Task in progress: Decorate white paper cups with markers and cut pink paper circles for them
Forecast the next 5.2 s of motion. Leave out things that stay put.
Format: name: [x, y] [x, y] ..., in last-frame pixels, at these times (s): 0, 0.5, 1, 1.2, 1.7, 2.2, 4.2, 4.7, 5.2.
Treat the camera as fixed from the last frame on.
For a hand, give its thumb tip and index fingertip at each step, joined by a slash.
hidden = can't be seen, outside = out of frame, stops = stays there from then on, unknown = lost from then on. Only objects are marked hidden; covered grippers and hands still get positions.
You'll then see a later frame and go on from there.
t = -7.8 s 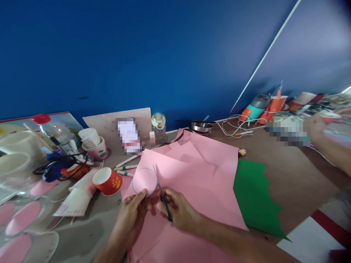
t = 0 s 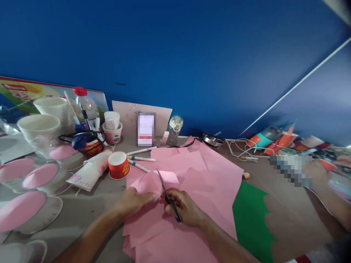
black-handled scissors: [167, 196] [167, 195] [167, 196] [167, 196] [167, 196] [167, 197] [167, 203] [175, 189] [178, 182]
pink paper circle: [151, 186] [151, 186] [151, 188] [151, 188] [151, 190] [150, 192] hidden [147, 195] hidden
left hand: [155, 193]/[143, 204] [155, 194]/[142, 203] [154, 195]/[141, 204] [154, 197]/[141, 205] [154, 199]/[141, 207] [152, 201]/[139, 208] unknown
right hand: [162, 211]/[162, 202] [166, 208]/[165, 203] [164, 210]/[164, 203] [164, 211]/[163, 203] [163, 212]/[163, 204] [162, 214]/[163, 206] [165, 220]/[165, 212] [170, 206]/[167, 189] [168, 194]/[171, 180]

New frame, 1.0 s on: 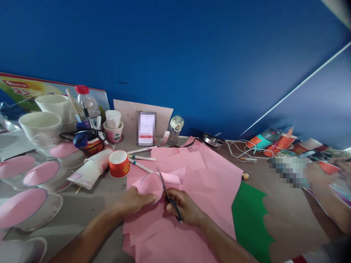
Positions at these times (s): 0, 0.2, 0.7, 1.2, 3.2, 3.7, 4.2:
black-handled scissors: [167, 195] [167, 195] [167, 196] [167, 196] [167, 202] [176, 189] [178, 181]
pink paper circle: [151, 187] [151, 187] [151, 189] [150, 191] hidden [147, 194] hidden
right hand: [165, 209]/[164, 203] [164, 210]/[163, 202] [164, 211]/[163, 203] [162, 213]/[163, 205] [164, 219]/[165, 211] [170, 205]/[167, 188] [168, 193]/[171, 179]

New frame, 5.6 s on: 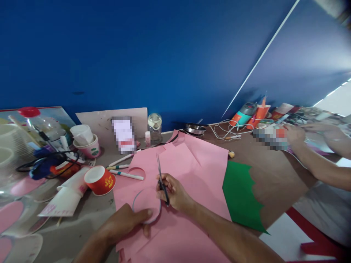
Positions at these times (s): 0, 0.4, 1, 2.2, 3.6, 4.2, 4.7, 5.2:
black-handled scissors: [162, 182] [164, 181] [166, 181] [159, 192] stops
pink paper circle: [147, 205] [148, 193] [151, 199] [138, 187] [139, 187] [138, 188] [136, 188] [134, 186]
left hand: [153, 209]/[145, 235] [149, 193]/[146, 199] [150, 195]/[149, 196] [145, 191]/[142, 196] [145, 190]/[144, 195] [144, 190]/[142, 197] [141, 192]/[138, 203] [138, 190]/[135, 200]
right hand: [153, 197]/[157, 181] [154, 195]/[159, 182] [159, 190]/[163, 174] [152, 206]/[152, 195] [151, 203]/[153, 197] [151, 204]/[152, 199] [154, 205]/[153, 200] [155, 206]/[154, 202]

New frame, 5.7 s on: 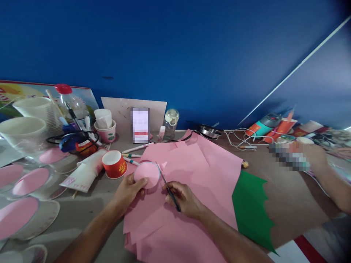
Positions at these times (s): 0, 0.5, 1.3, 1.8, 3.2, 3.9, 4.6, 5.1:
black-handled scissors: [168, 188] [168, 187] [167, 188] [167, 189] [168, 190] [167, 190] [170, 187] [172, 174]
left hand: [151, 179]/[145, 189] [154, 180]/[147, 191] [151, 179]/[146, 187] [146, 181]/[140, 187] [146, 183]/[143, 187] [147, 183]/[144, 186] [145, 180]/[139, 186] [145, 175]/[146, 177]
right hand: [162, 200]/[162, 194] [162, 198]/[163, 193] [162, 197]/[163, 193] [164, 198]/[162, 195] [162, 202]/[162, 196] [164, 200]/[162, 197] [165, 195]/[164, 192] [174, 184]/[174, 168]

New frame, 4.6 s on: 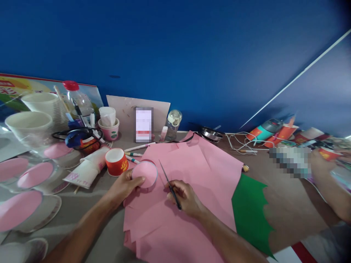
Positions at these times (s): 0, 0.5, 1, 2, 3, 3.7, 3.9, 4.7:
black-handled scissors: [171, 187] [173, 174] [176, 172] [178, 168] [175, 172] [173, 173] [172, 173] [164, 176]
pink paper circle: [145, 174] [146, 168] [148, 170] [142, 164] [160, 178] [153, 175] [143, 166] [145, 170]
left hand: [147, 178]/[140, 185] [147, 173]/[147, 175] [150, 176]/[149, 178] [143, 168]/[141, 169] [157, 181]/[158, 188] [150, 173]/[146, 177] [141, 166]/[137, 170] [140, 173]/[140, 160]
right hand: [166, 194]/[165, 192] [174, 184]/[175, 168] [179, 181]/[180, 165] [179, 175]/[180, 163] [171, 190]/[166, 182] [178, 178]/[176, 170] [178, 178]/[175, 172] [158, 173]/[159, 166]

